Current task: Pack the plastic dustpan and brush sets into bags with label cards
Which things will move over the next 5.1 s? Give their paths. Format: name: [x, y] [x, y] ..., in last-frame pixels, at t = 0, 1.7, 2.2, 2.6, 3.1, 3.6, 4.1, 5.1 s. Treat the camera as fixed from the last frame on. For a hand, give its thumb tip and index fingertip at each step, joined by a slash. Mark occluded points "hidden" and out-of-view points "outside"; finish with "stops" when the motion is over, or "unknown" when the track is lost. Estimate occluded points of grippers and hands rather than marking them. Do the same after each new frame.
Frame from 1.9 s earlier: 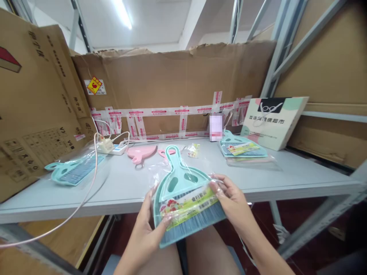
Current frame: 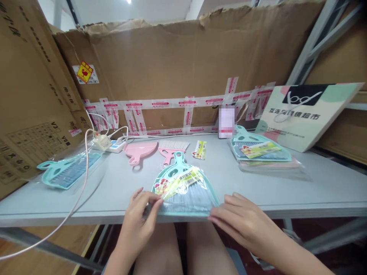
teal dustpan: [183, 187] hidden [241, 129] stops
teal brush with blue bristles: [183, 189] hidden [241, 130] stops
green and yellow label card: [178, 183] hidden [237, 126] stops
clear plastic bag: [183, 191] hidden [243, 133] stops
pink dustpan: [140, 151] [140, 151] [140, 151] [140, 151] [141, 148] [156, 140] [176, 172] [182, 171]
pink brush with white bristles: [171, 150] [171, 150] [171, 150] [171, 150] [170, 150] [178, 146] [179, 157] [180, 159]

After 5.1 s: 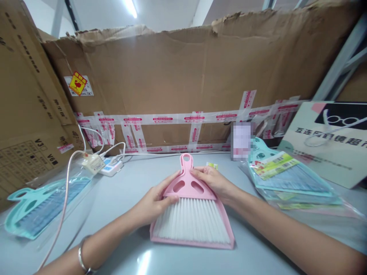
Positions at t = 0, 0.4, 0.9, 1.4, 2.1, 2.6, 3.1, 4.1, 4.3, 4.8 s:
pink dustpan: [191, 212] [191, 215] [176, 184] [168, 173] [169, 168] [185, 171] [196, 177] [215, 165] [211, 172] [198, 200]
pink brush with white bristles: [189, 200] [189, 202] [175, 177] [166, 169] [166, 163] [182, 165] [192, 171] [211, 159] [206, 166] [190, 196]
green and yellow label card: [212, 166] [212, 166] [212, 177] [217, 152] [180, 172] [192, 174] [203, 179] [225, 165] [220, 171] [204, 195]
clear plastic bag: hidden hidden hidden hidden hidden hidden hidden [167, 189] [170, 190] [158, 165]
left hand: [178, 196]/[181, 171] [177, 198]/[183, 175] [166, 175]/[164, 160] [158, 167]/[153, 155] [166, 175]/[148, 155] [114, 163]/[117, 155] unknown
right hand: [188, 172]/[185, 177] [186, 174]/[184, 179] [207, 170]/[211, 156] [208, 148]/[210, 151] [193, 164]/[208, 162] [192, 172]/[189, 169] [204, 176]/[203, 172] [224, 164]/[225, 154] [219, 169]/[218, 160] [205, 187]/[198, 181]

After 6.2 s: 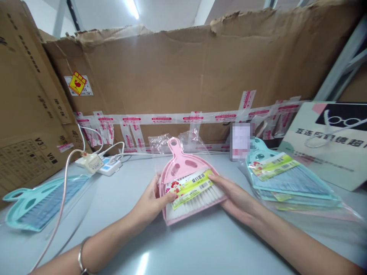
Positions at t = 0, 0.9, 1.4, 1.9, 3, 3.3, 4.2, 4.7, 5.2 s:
pink dustpan: [189, 185] [185, 185] [185, 182] [187, 171] [185, 166] [180, 174] [182, 181] [184, 185] [205, 161]
pink brush with white bristles: [186, 178] [183, 179] [184, 176] [185, 168] [183, 161] [178, 168] [178, 176] [179, 182] [202, 160]
green and yellow label card: [191, 189] [183, 195] [184, 179] [185, 172] [184, 176] [182, 189] [195, 199] [205, 203] [227, 227]
clear plastic bag: [183, 172] [185, 178] [186, 178] [188, 178] [186, 171] [181, 181] [180, 177] [175, 174] [56, 119]
left hand: [179, 192]/[173, 174] [176, 193]/[176, 183] [176, 191]/[179, 181] [173, 189]/[161, 170] [175, 196]/[173, 197] [170, 182]/[167, 173] [158, 165]/[157, 169] [156, 163]/[157, 168] [38, 145]/[38, 145]
right hand: [207, 176]/[205, 170] [200, 184]/[195, 183] [202, 181]/[198, 180] [206, 178]/[209, 184] [210, 182]/[206, 169] [207, 181]/[204, 171] [198, 185]/[197, 175] [204, 184]/[204, 175] [215, 165]/[227, 161]

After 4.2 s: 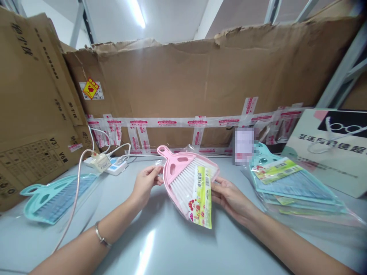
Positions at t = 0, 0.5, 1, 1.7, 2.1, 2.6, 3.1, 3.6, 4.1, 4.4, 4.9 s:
teal dustpan: [284, 178] [284, 178] [284, 178] [284, 178] [284, 178] [284, 178] [264, 169] [244, 160] [179, 163] [189, 169] [237, 149]
teal brush with blue bristles: [286, 180] [286, 180] [286, 180] [286, 180] [286, 180] [286, 180] [267, 171] [247, 162] [181, 164] [193, 168] [236, 148]
green and yellow label card: [277, 170] [277, 170] [277, 170] [277, 170] [277, 170] [277, 170] [257, 163] [237, 156] [174, 160] [190, 167] [197, 190]
clear plastic bag: [288, 184] [288, 184] [288, 184] [288, 184] [288, 184] [288, 184] [270, 179] [250, 174] [185, 172] [173, 157] [69, 156]
pink dustpan: [188, 180] [189, 183] [209, 162] [183, 178] [166, 184] [138, 181] [147, 175] [145, 181] stops
pink brush with white bristles: [185, 174] [186, 179] [206, 160] [186, 179] [169, 176] [177, 179] [172, 184] stops
green and yellow label card: [201, 196] [210, 199] [231, 223] stops
clear plastic bag: [185, 177] [180, 174] [73, 121] [58, 160] [58, 160] [58, 160] [58, 160] [58, 160] [58, 160] [58, 160] hidden
left hand: [164, 165]/[164, 169] [163, 163]/[163, 168] [56, 144]/[55, 144] [157, 160]/[157, 142] [143, 182]/[136, 160] [130, 197]/[133, 195] [147, 186]/[155, 177] [170, 172]/[171, 161] [162, 163]/[156, 159] [157, 150]/[152, 157] [84, 141]/[70, 144]
right hand: [203, 184]/[201, 176] [209, 184]/[208, 175] [219, 167]/[230, 163] [210, 166]/[211, 160] [177, 177]/[172, 167] [180, 183]/[174, 184] unknown

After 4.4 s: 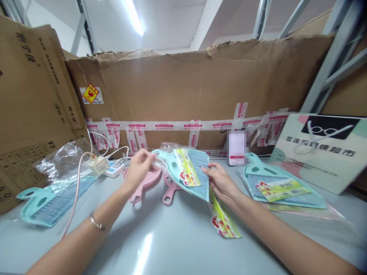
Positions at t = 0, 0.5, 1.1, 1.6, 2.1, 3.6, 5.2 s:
teal dustpan: [186, 170] [230, 150] [178, 172] [144, 168] [150, 170] stops
teal brush with blue bristles: [189, 168] [228, 150] hidden [176, 164] [178, 174] stops
green and yellow label card: [187, 167] [193, 187] stops
clear plastic bag: [171, 158] [72, 157] [57, 173] stops
teal dustpan: [278, 187] [278, 187] [278, 187] [278, 187] [276, 186] [204, 163] [148, 164]
teal brush with blue bristles: [280, 189] [280, 189] [280, 189] [280, 189] [278, 188] [202, 163] [189, 170]
green and yellow label card: [282, 189] [282, 189] [282, 189] [282, 189] [281, 190] [217, 154] [245, 182]
left hand: [156, 152]/[151, 158] [87, 143]/[73, 146] [170, 178]/[172, 157] [137, 171]/[139, 169] [139, 166]/[146, 162] unknown
right hand: [202, 167]/[211, 165] [243, 145]/[256, 142] [183, 173]/[181, 157] [185, 168]/[178, 169] [286, 168]/[289, 172] [216, 159]/[216, 156] [200, 177]/[183, 172]

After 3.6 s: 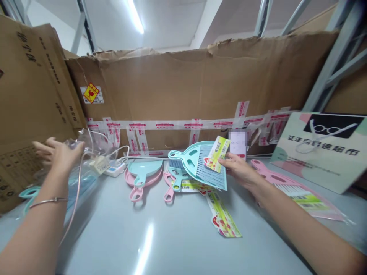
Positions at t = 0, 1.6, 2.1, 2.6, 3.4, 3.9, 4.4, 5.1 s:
teal dustpan: [204, 163] [147, 164] [152, 163] [147, 164] stops
teal brush with blue bristles: [202, 162] [189, 170] [194, 170] stops
green and yellow label card: [217, 154] [245, 182] stops
pink dustpan and brush set: [287, 189] [287, 189] [269, 172] [254, 158] [159, 161] [169, 161] [192, 162] [165, 171]
green and yellow label card: [307, 203] [307, 203] [274, 180] [258, 169] [194, 178] [230, 176] stops
clear plastic bag: [304, 200] [304, 200] [282, 186] [265, 176] [170, 170] [175, 174] [124, 176] [22, 179]
right hand: [216, 159]/[216, 155] [200, 177]/[182, 172] unknown

